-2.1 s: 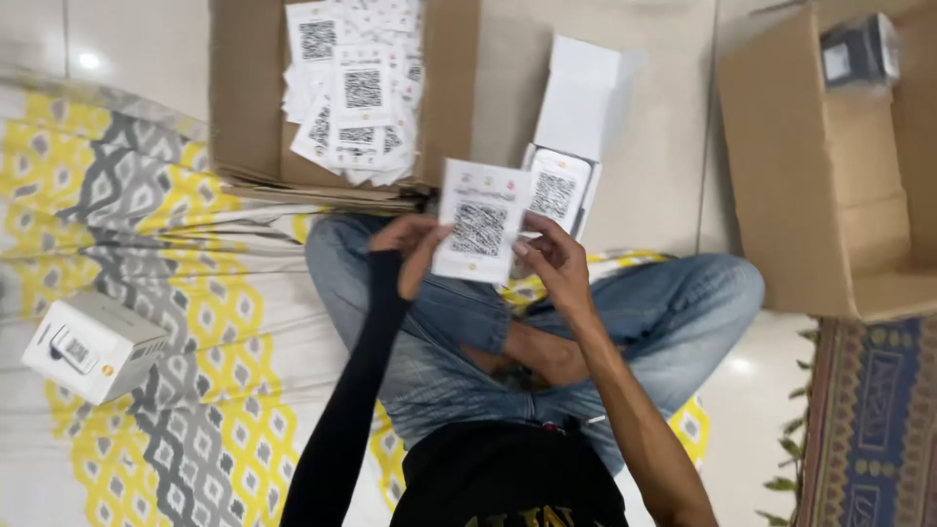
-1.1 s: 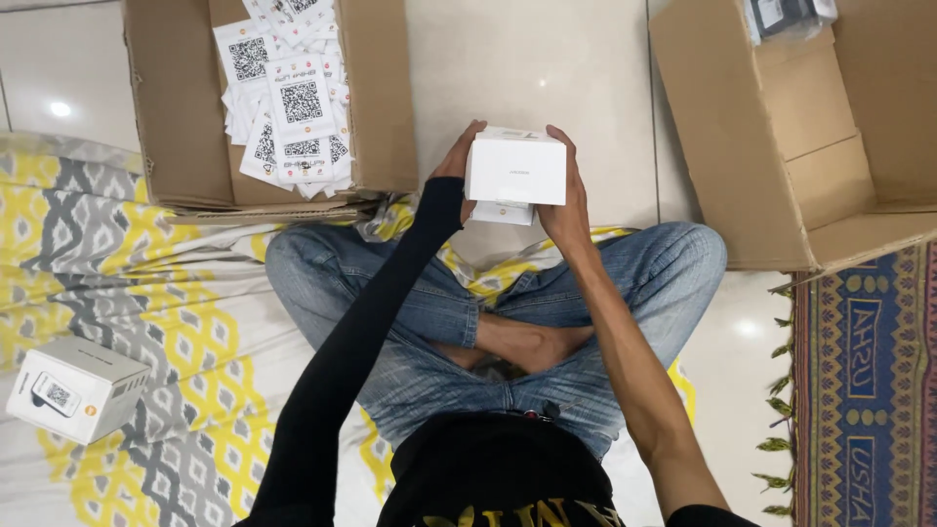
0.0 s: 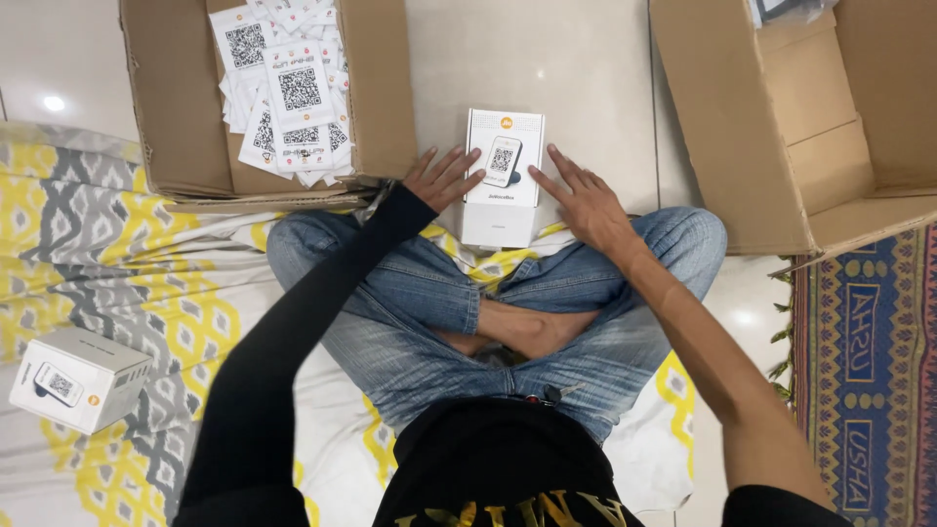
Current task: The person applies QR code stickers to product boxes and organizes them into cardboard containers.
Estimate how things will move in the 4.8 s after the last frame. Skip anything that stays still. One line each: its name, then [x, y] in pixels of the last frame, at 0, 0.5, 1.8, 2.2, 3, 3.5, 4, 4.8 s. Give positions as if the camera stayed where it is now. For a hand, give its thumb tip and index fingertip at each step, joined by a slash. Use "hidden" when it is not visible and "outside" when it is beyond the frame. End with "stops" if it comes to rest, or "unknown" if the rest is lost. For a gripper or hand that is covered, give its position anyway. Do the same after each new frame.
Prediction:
white product box: [80, 381] [80, 381] [80, 381] [114, 377] [365, 461] [457, 192] [523, 145] [530, 137]
left hand: [452, 189]/[477, 163] [467, 222]/[455, 189] [301, 232]/[305, 204] [11, 364]/outside [354, 455]/[352, 437] [458, 243]/[455, 211] [522, 217]/[555, 175] [532, 140]/[526, 126]
right hand: [557, 224]/[537, 161] [516, 224]/[533, 193] [351, 219]/[335, 212] [285, 375]/[265, 357] [348, 452]/[318, 435] [507, 230]/[519, 168] [573, 160]/[547, 161] [529, 220]/[537, 177]

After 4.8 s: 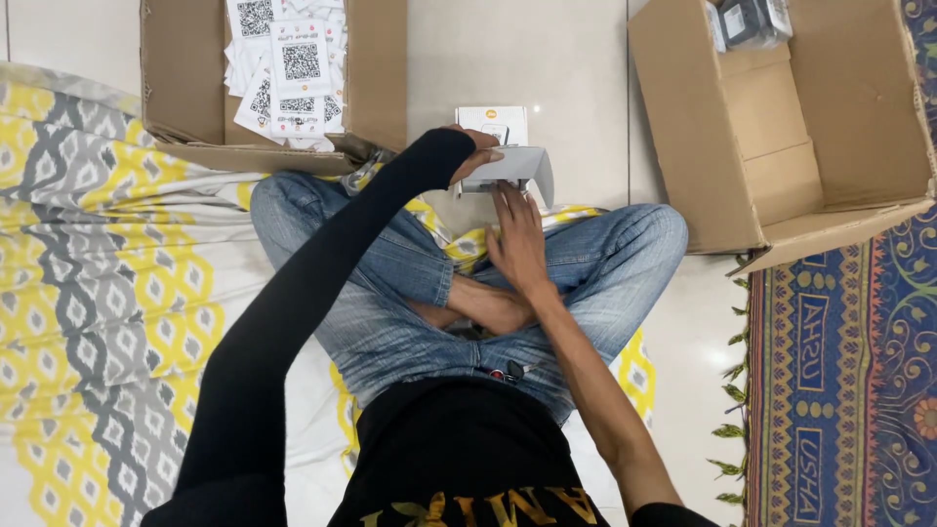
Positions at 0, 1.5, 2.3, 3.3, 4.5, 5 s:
white product box: [495, 154] [490, 146] [494, 147] [495, 139] [520, 155] [530, 152]
QR code payment speaker device: [753, 21] [753, 21] [753, 21] [753, 21] [753, 21] [773, 0]
left hand: [496, 155]/[493, 144] [485, 198]/[511, 150] [492, 170]/[504, 148] [487, 166]/[498, 144] [505, 188]/[532, 105] [719, 50]/outside
right hand: [488, 228]/[496, 187] [503, 224]/[494, 198] [494, 223]/[489, 199] [489, 219]/[492, 176] [548, 164]/[556, 116] [786, 8]/[805, 14]

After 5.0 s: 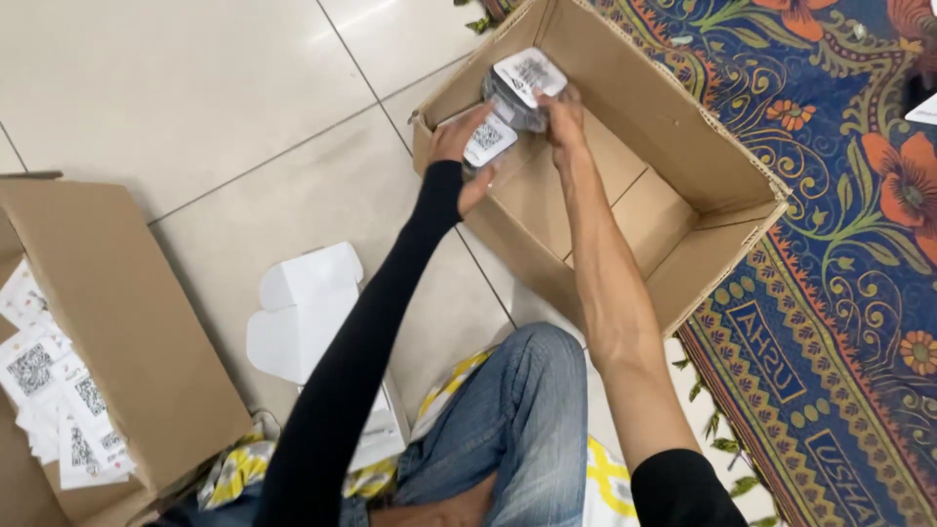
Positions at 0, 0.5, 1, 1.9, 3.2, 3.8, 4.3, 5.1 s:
white product box: [351, 395] [351, 395] [339, 397] [207, 441] [329, 375] [352, 362] [352, 360] hidden
QR code sticker card: [88, 392] [88, 392] [88, 392] [42, 395] [328, 414] hidden hidden hidden
QR code payment speaker device: [526, 85] [405, 443] [341, 409] [212, 460] hidden hidden hidden hidden
left hand: [491, 178]/[500, 125] [401, 519]/[358, 433] [369, 437]/[341, 399] [56, 390]/[13, 364] [311, 378]/[286, 342] [313, 431]/[310, 386] [336, 411]/[325, 393] [255, 450]/[214, 420]
right hand: [541, 84]/[565, 72] [447, 438]/[438, 397] [389, 394]/[396, 351] [26, 441]/outside [372, 373]/[333, 338] [433, 385]/[400, 362] [389, 405]/[405, 379] [243, 433]/[232, 409]

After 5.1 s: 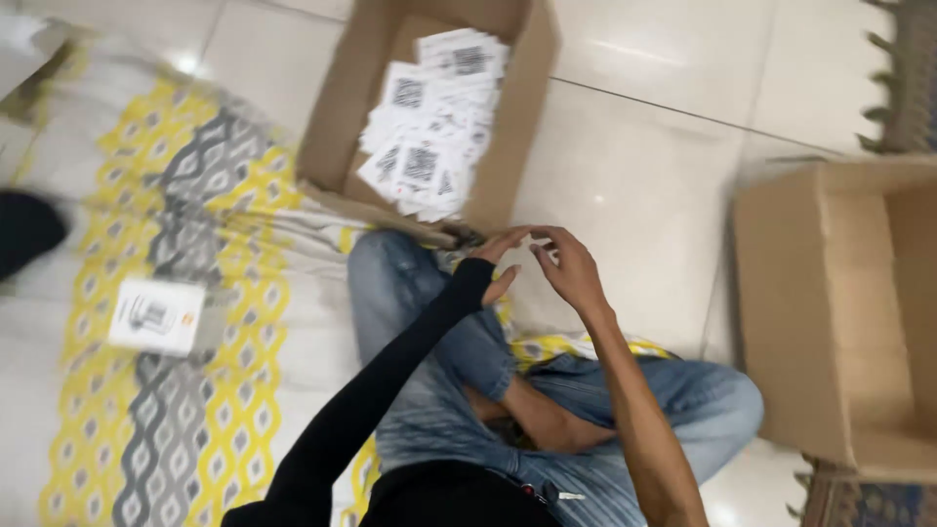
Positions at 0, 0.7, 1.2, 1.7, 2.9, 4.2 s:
white product box: [164, 318] [293, 340] [582, 282] [634, 291] [612, 285] [615, 270]
left hand: [515, 268]/[525, 228] [282, 374]/[269, 359] [542, 314]/[529, 269] [589, 355]/[619, 302] [590, 315]/[601, 305] [593, 295]/[622, 274]
right hand: [532, 252]/[534, 232] [304, 357]/[311, 322] [595, 319]/[625, 283] [653, 299]/[655, 283] [634, 337]/[651, 311] [597, 341]/[596, 313]

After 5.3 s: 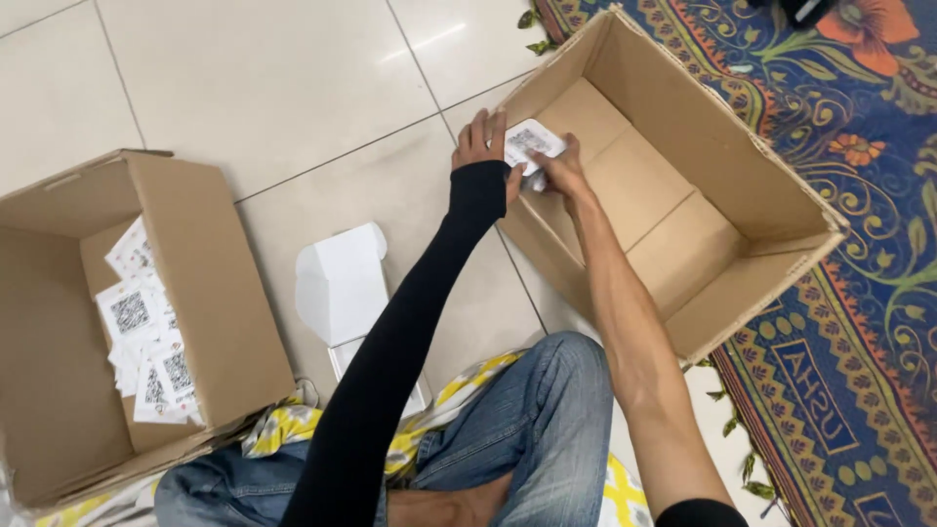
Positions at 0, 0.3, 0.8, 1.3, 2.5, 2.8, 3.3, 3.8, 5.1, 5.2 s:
white product box: [366, 351] [366, 351] [366, 351] [366, 351] [366, 351] [366, 351] [366, 361] [363, 363] [357, 380] [341, 344]
QR code sticker card: [176, 372] [176, 372] [176, 372] [204, 339] [371, 383] [402, 343] [382, 378] [378, 369] hidden hidden
QR code payment speaker device: [531, 148] [535, 264] [361, 400] [310, 417] [310, 417] hidden hidden hidden hidden hidden
left hand: [522, 169]/[499, 110] [443, 374]/[406, 287] [390, 424]/[346, 374] [175, 360]/[130, 331] [319, 418]/[322, 413] [365, 343]/[340, 338] [328, 385]/[291, 351] [340, 379]/[298, 346] [385, 414]/[387, 399] [382, 374]/[373, 345]
right hand: [536, 152]/[571, 131] [562, 252]/[563, 208] [392, 373]/[400, 334] [190, 409]/[163, 381] [361, 407]/[368, 402] [393, 345]/[420, 315] [379, 357]/[355, 326] [375, 359]/[353, 338] [389, 443]/[375, 409] [391, 381]/[374, 367]

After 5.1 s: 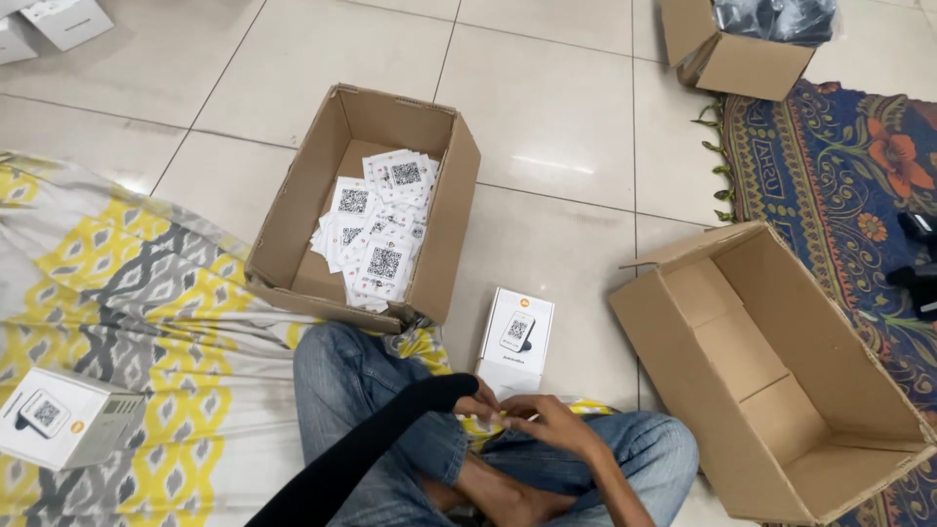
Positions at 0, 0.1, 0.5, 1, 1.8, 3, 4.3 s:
white product box: [515, 341] [519, 309] [518, 53] hidden hidden hidden hidden
white product box: [67, 419] [67, 419] [67, 419] [243, 447] [528, 352] [554, 324] [530, 327]
left hand: [490, 391]/[492, 383] [500, 361]/[505, 336] [291, 336]/[290, 302] [198, 470]/[196, 462] [517, 372]/[505, 363] [537, 239]/[533, 219] [517, 354]/[539, 326]
right hand: [513, 402]/[511, 372] [519, 365]/[510, 348] [405, 357]/[393, 350] [296, 452]/[297, 422] [551, 364]/[554, 350] [580, 369]/[581, 356] [531, 396]/[521, 377]

